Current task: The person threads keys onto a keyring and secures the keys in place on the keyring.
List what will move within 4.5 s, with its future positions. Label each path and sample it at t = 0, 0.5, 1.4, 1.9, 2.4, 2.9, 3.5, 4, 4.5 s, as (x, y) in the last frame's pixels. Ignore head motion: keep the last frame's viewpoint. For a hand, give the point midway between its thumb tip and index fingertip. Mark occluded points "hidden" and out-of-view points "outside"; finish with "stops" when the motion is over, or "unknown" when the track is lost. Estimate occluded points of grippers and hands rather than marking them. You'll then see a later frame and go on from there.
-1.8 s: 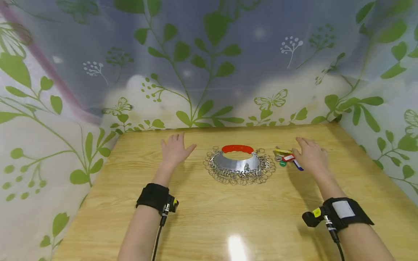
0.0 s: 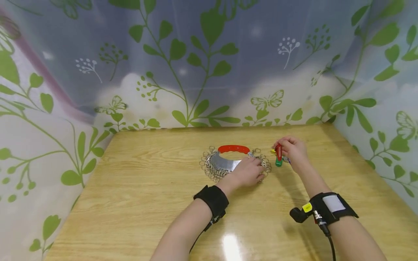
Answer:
key with red tag: (279, 152) (281, 157) (275, 167) (270, 168) (275, 174) (276, 174) (272, 174) (266, 173) (265, 174)
left hand: (262, 171) (260, 176) (251, 161) (252, 160) (255, 162) stops
right hand: (275, 140) (273, 145) (267, 157) (264, 160) (264, 161) (265, 161) (262, 163) stops

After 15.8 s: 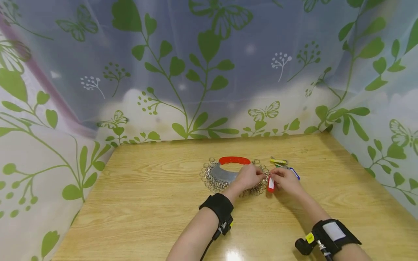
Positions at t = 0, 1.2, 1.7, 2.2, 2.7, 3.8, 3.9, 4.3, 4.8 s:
key with red tag: (271, 184) (281, 190) (281, 190) (281, 190) (281, 190) (281, 190) (281, 190) (281, 190) hidden
key with blue tag: (295, 173) (294, 172) (289, 171) (295, 178) (291, 178) (278, 187) (277, 188) (271, 188) (268, 191)
left hand: (261, 175) (256, 183) (261, 186) (260, 186) (262, 184) (258, 177) (258, 177) (254, 178) (252, 180)
right hand: (267, 172) (287, 172) (285, 169) (289, 167) (289, 168) (273, 178) (272, 178) (270, 177) (266, 179)

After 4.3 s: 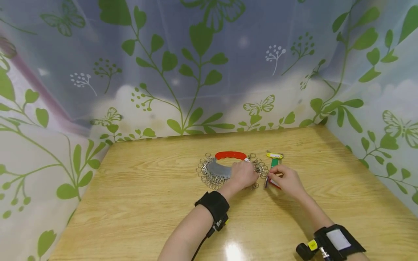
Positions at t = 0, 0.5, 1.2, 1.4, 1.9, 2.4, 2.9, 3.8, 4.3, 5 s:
key with blue tag: (267, 182) (263, 185) (265, 185) (265, 186) (264, 187) (266, 188) (271, 186) (275, 189) (275, 188) (271, 188)

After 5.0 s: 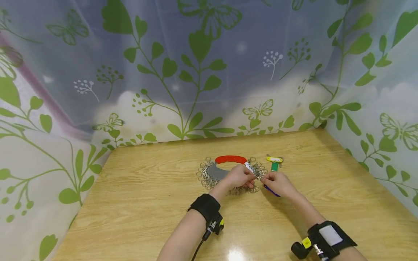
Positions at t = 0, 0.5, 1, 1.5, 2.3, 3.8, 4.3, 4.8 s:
key with blue tag: (271, 191) (270, 189) (263, 182) stops
right hand: (260, 178) (259, 177) (255, 170) stops

